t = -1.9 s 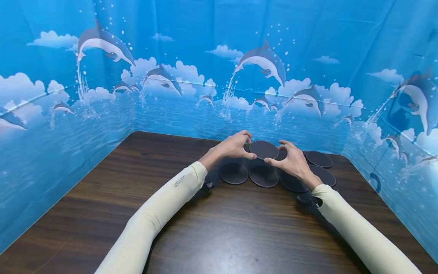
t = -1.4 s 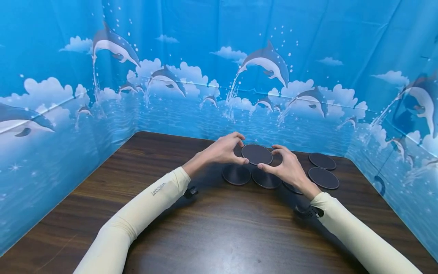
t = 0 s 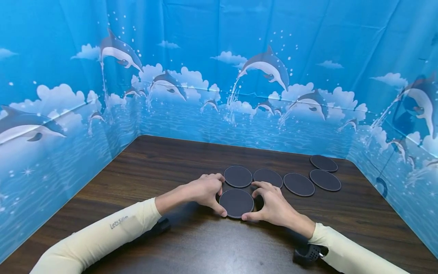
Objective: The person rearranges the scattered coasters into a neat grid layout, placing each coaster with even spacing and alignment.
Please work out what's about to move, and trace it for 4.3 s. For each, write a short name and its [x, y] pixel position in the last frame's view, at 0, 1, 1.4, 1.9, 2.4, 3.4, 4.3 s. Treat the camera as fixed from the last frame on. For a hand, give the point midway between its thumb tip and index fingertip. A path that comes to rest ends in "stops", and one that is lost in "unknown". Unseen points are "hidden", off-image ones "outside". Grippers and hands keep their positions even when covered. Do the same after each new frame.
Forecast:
left hand: [216, 206] [225, 201] [245, 190] [277, 184] [289, 181] [315, 174] [314, 180]
right hand: [242, 208] [259, 193] [286, 186] [305, 176] [312, 175] [327, 182] [329, 184]

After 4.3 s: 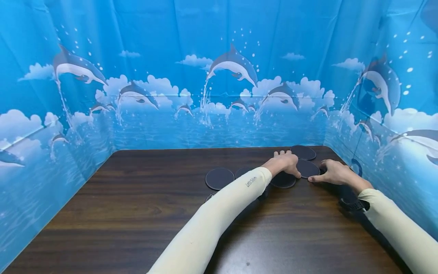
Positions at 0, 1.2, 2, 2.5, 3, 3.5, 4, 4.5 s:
round dark coaster: [307, 169] [304, 169] [305, 165] [297, 160] [289, 159] [281, 165] [265, 180] [260, 202]
left hand: [293, 171] [291, 169] [290, 167] [280, 166] [272, 168] [264, 171] [249, 188] [243, 210]
right hand: [308, 174] [306, 176] [307, 171] [300, 166] [293, 158] [285, 166] [271, 185] [267, 208]

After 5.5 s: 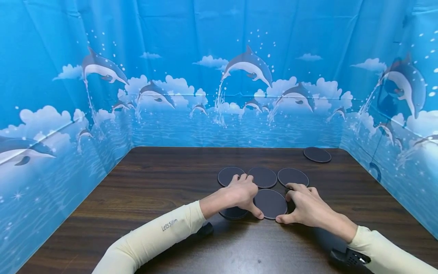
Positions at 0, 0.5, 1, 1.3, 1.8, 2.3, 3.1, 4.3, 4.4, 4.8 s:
left hand: [253, 209] [252, 210] [258, 181] [266, 172] [279, 164] [292, 160] [293, 157] [301, 158] [299, 157] [297, 154]
right hand: [275, 211] [274, 211] [292, 181] [308, 170] [323, 166] [331, 162] [319, 158] [314, 161] [314, 161] [314, 155]

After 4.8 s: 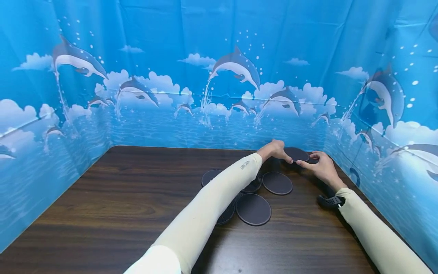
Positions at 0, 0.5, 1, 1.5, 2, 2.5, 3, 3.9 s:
round dark coaster: [296, 155] [285, 149] [284, 158] [285, 169] [285, 186] [288, 205] [288, 205] [293, 213]
left hand: [282, 158] [270, 155] [267, 166] [267, 179] [268, 193] [274, 209] [270, 208] [274, 218]
right hand: [299, 159] [288, 154] [288, 163] [290, 171] [290, 191] [296, 209] [294, 207] [298, 216]

